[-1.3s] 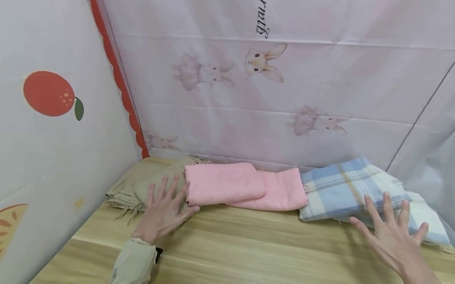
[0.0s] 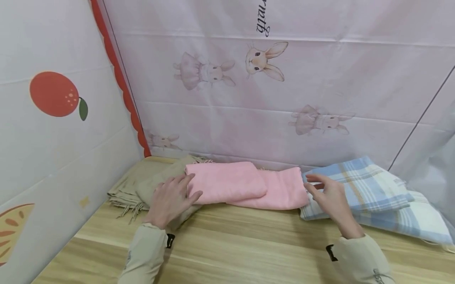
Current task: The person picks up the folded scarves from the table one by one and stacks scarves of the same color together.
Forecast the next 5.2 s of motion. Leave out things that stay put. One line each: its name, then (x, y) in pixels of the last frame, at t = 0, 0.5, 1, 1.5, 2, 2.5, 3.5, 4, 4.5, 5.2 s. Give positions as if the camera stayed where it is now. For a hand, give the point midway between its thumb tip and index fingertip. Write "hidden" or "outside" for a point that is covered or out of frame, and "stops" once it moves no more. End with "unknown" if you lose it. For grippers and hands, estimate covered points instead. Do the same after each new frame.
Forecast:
left hand: (195, 183) (197, 181) (196, 179) (195, 177) (192, 175) (191, 173) (194, 174) (199, 176) (199, 172) (199, 168)
right hand: (301, 179) (284, 176) (270, 173) (262, 174) (256, 173) (255, 174) (250, 170) (246, 175) (248, 172) (252, 170)

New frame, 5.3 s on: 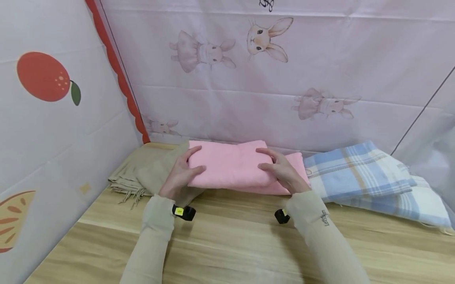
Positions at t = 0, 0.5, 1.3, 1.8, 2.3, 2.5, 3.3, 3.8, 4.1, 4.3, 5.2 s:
folded pink scarf: (230, 166) (233, 169) (241, 177) (246, 184) (249, 194) (249, 198) (254, 209) (256, 222) (256, 226) (256, 227) (255, 231)
left hand: (199, 156) (202, 159) (208, 166) (212, 170) (215, 177) (215, 181) (219, 190) (223, 202) (223, 207) (223, 208) (219, 213)
right hand: (254, 158) (257, 162) (266, 170) (272, 179) (276, 191) (278, 195) (282, 203) (281, 211) (282, 214) (283, 215) (285, 228)

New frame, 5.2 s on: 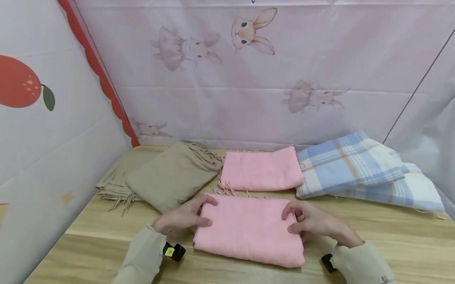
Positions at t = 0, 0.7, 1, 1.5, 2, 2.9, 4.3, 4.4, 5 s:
left hand: (212, 214) (213, 216) (213, 202) (215, 181) (219, 172) (223, 166) (225, 161) stops
right hand: (280, 225) (280, 227) (289, 215) (294, 184) (295, 170) (296, 159) (293, 155) (292, 155) (287, 158)

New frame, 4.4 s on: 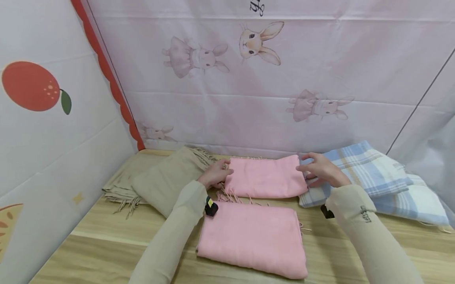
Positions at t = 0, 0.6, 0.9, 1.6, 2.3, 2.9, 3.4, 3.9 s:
right hand: (296, 163) (291, 165) (288, 166) (282, 172) (280, 173) (284, 169) stops

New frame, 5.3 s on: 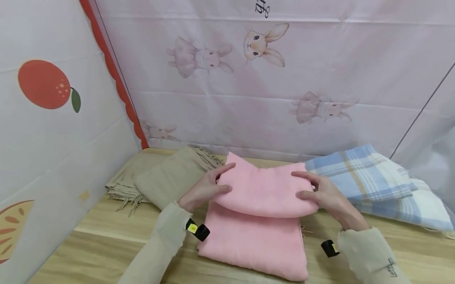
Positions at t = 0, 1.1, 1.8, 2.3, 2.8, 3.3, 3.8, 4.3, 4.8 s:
folded pink scarf: (254, 243) (254, 243) (254, 243) (254, 243) (254, 243) (250, 265) (256, 263) (273, 258) (273, 257)
folded pink scarf: (265, 190) (262, 210) (259, 220) (256, 224) (254, 227) (255, 229) (260, 226) (277, 222) (278, 221)
left hand: (230, 174) (224, 192) (220, 203) (215, 209) (217, 217) (217, 219) (223, 215) (240, 210) (239, 210)
right hand: (290, 182) (290, 199) (288, 211) (288, 220) (286, 232) (286, 232) (288, 230) (306, 219) (309, 218)

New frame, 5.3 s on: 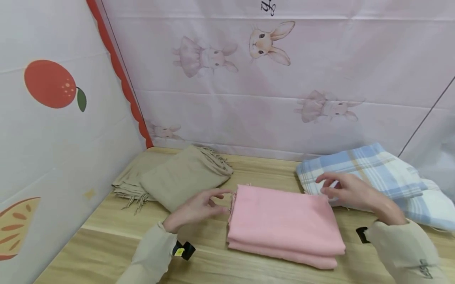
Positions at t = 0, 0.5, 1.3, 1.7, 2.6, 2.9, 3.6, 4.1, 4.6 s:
left hand: (226, 199) (210, 195) (191, 191) (184, 188) (170, 183) (163, 181) (158, 187) (161, 185) (162, 182)
right hand: (314, 187) (291, 172) (261, 158) (247, 152) (229, 155) (224, 155) (214, 161) (211, 161) (208, 161)

